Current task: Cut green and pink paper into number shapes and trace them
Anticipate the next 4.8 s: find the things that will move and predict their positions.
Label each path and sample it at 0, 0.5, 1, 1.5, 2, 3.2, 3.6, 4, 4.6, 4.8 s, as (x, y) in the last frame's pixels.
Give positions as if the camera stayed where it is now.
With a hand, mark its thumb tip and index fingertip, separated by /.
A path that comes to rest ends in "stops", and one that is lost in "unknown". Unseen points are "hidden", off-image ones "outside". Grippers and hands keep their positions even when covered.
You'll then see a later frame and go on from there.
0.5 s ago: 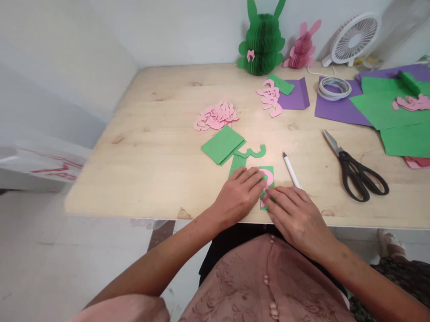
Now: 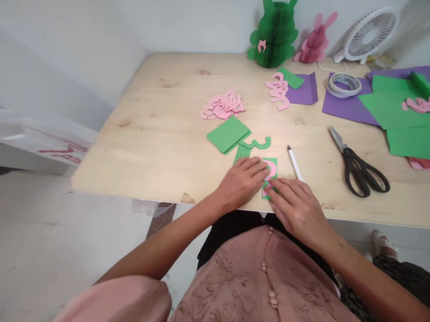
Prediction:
left hand: (265, 180)/(271, 174) (265, 181)/(270, 175) (264, 182)/(270, 175) (263, 192)/(269, 178) (265, 195)/(269, 178) (265, 195)/(268, 177) unknown

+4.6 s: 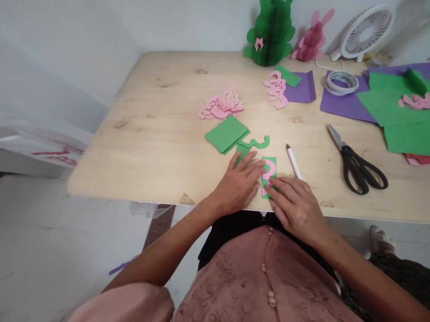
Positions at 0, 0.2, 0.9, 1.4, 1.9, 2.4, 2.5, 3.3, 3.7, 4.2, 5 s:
white pen: (295, 165) (295, 165) (295, 165) (295, 165) (295, 165) (295, 165) (295, 165) (295, 165) (297, 171) (288, 169) (320, 143)
left hand: (258, 184)/(267, 174) (259, 185)/(267, 175) (255, 181)/(263, 174) (262, 187)/(266, 178) stops
right hand: (273, 201)/(263, 190) (273, 201)/(262, 191) (272, 201)/(263, 191) (272, 202)/(262, 190) (273, 201)/(262, 190) (273, 202)/(261, 190) (273, 202)/(262, 189) (303, 165)/(292, 156) (297, 161)/(285, 159) (299, 157)/(294, 159) (294, 152)/(297, 152)

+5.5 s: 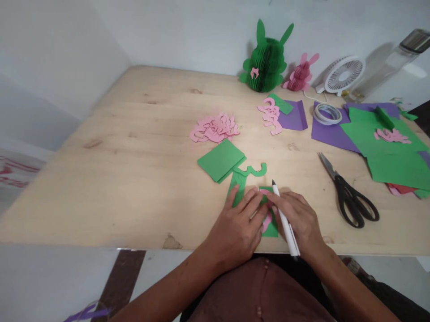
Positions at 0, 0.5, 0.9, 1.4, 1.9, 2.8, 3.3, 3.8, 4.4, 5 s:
white pen: (286, 220) (286, 225) (318, 200) (294, 186) stops
right hand: (275, 210)/(265, 195) (275, 210)/(264, 193) (292, 192)/(285, 179) (272, 186)/(271, 188) (270, 186)/(269, 189) stops

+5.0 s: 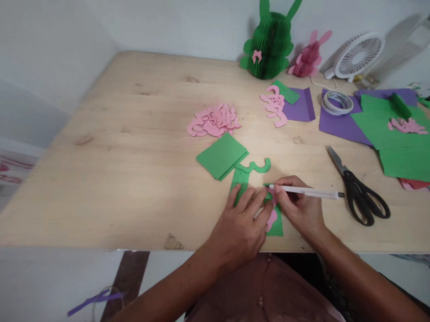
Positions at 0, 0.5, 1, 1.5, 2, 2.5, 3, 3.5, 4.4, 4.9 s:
white pen: (304, 191) (307, 191) (310, 190) (312, 191) (314, 191) (314, 191) (315, 192) (316, 192) (318, 195) (320, 200)
right hand: (276, 187)/(274, 190) (277, 187)/(277, 189) (279, 187)/(278, 189) (281, 185)/(280, 190) (282, 186)/(281, 190) (283, 187)/(281, 190) (285, 188)/(283, 191) (284, 188)/(283, 191) (285, 189)/(284, 193) (288, 193)/(286, 196)

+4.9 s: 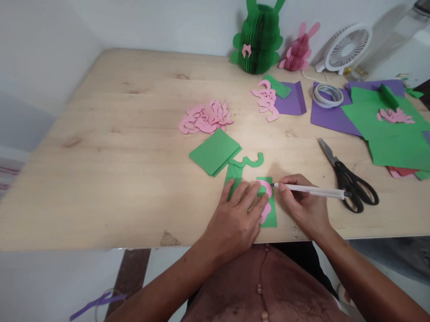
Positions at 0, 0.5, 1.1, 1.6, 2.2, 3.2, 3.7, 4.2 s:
white pen: (311, 190) (313, 195) (312, 203) (311, 209) (310, 216) (309, 223) (309, 226) (308, 226)
right hand: (280, 185)/(279, 188) (281, 189)/(280, 191) (282, 193)/(280, 194) (282, 196)/(280, 196) (281, 201)/(279, 200) (281, 203)/(278, 204) (279, 205)/(277, 206) (279, 207)/(275, 206)

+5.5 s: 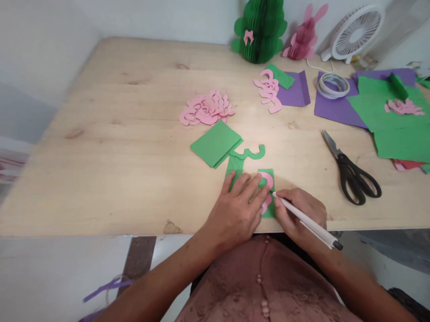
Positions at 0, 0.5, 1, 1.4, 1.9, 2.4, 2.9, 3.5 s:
white pen: (305, 219) (304, 220) (307, 219) (296, 219) (295, 217) (309, 218) (318, 204) (313, 203)
left hand: (262, 208)/(271, 188) (263, 208)/(271, 189) (262, 209)/(271, 188) (261, 208)/(270, 189) (260, 208)/(265, 195) stops
right hand: (277, 201)/(275, 200) (275, 201)/(272, 201) (285, 197)/(277, 186) (279, 196)/(272, 186) (280, 196)/(271, 185) (287, 197)/(279, 184) (283, 194)/(283, 196) (282, 194)/(282, 198)

